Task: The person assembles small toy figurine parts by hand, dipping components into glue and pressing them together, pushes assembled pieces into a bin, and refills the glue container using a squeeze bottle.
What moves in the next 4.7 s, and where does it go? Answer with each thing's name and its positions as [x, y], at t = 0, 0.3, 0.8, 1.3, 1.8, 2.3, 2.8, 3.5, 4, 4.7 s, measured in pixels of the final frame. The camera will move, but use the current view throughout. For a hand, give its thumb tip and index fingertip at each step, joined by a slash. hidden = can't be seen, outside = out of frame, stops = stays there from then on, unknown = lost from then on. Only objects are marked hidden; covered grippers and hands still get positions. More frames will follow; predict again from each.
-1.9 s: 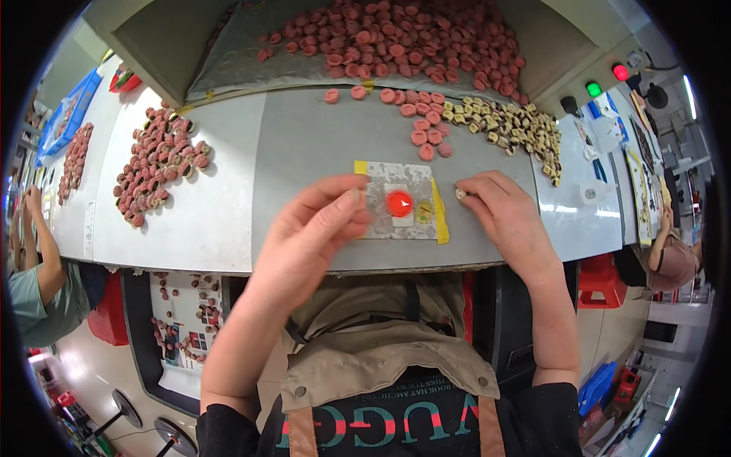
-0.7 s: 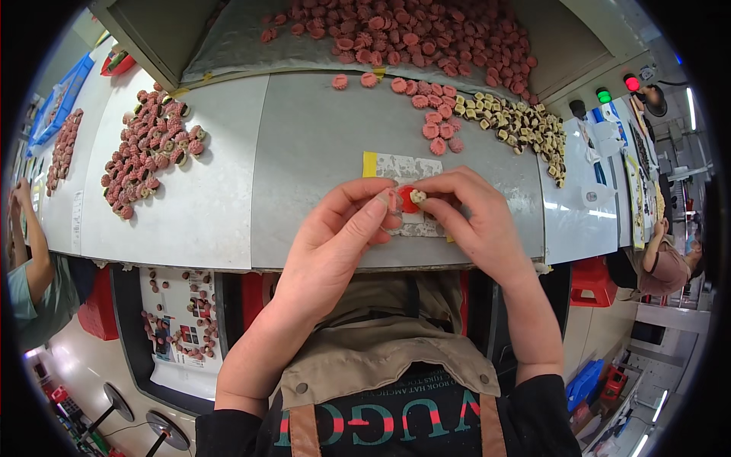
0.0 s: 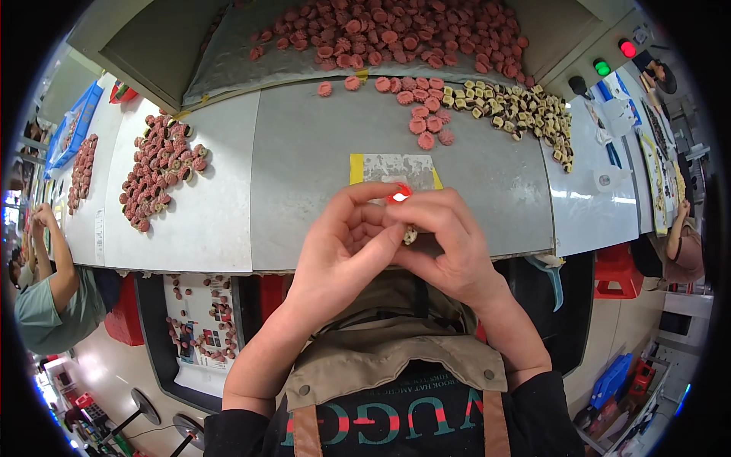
pink toy cap: [394, 230] [401, 241] [300, 191] [209, 147] stops
cream and brown figurine head: [409, 235] [411, 242] [383, 239] hidden hidden hidden hidden hidden hidden hidden
pink toy cap: hidden hidden hidden hidden hidden [373, 208] [371, 206] [375, 203] [391, 203] hidden
cream and brown figurine head: hidden hidden hidden hidden [493, 174] [481, 185] [472, 187] [387, 193] [387, 201] [394, 235]
left hand: [396, 229]/[393, 194] [413, 253]/[397, 193] [381, 243]/[377, 206] [370, 144]/[374, 123] [370, 148]/[374, 146] [353, 211]/[363, 180] [333, 204]/[358, 185] [344, 214]/[352, 184] [359, 203]/[374, 189] [382, 233]/[369, 187]
right hand: [390, 243]/[400, 213] [399, 248]/[413, 229] [404, 246]/[413, 226] [489, 115]/[489, 101] [486, 181]/[493, 168] [487, 194]/[495, 183] [483, 194]/[479, 179] [399, 202]/[391, 185] [396, 209]/[394, 191] [374, 245]/[386, 218]

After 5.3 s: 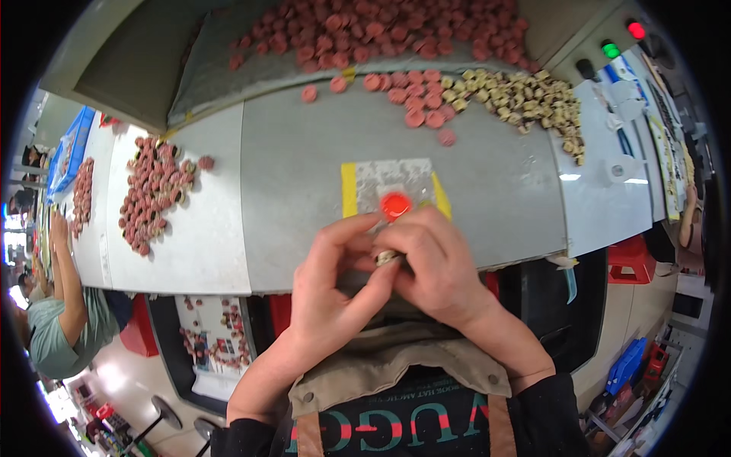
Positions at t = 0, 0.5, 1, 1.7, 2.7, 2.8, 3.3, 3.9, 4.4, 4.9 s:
pink toy cap: hidden hidden hidden [353, 226] [349, 227] [355, 224] [367, 217] [379, 252] [275, 205] [185, 162]
cream and brown figurine head: hidden hidden [507, 191] [467, 192] [384, 210] [387, 213] [374, 222] [387, 259] [385, 259] hidden
left hand: [385, 266]/[368, 217] [299, 149]/[295, 120] [339, 141]/[346, 126] [321, 232]/[345, 200] [316, 234]/[338, 205] [322, 232]/[343, 205] [354, 240]/[357, 215] [380, 268]/[346, 204] [389, 269]/[355, 211] [280, 155]/[279, 127]
right hand: [381, 260]/[382, 240] [513, 126]/[516, 110] [505, 202]/[508, 185] [476, 201]/[473, 183] [398, 218]/[390, 203] [399, 224]/[393, 206] [377, 240]/[378, 216] [363, 269]/[368, 246] [370, 263]/[374, 238] [531, 137]/[536, 116]

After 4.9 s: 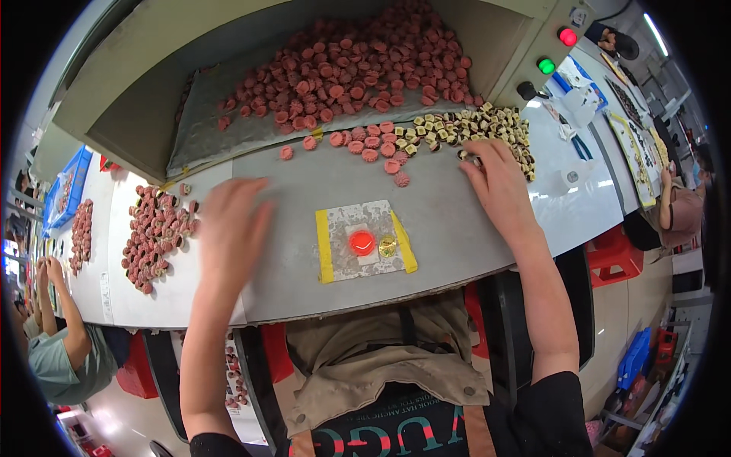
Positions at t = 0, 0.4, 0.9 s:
cream and brown figurine head: [465, 154] [441, 210] [439, 210]
bunch of pink toy caps: [371, 149] [367, 160] [305, 166]
left hand: [266, 206]/[264, 184] [373, 180]/[375, 169] [274, 213]/[278, 200]
right hand: [469, 167]/[471, 149] [447, 218]/[442, 204] [439, 225]/[434, 203]

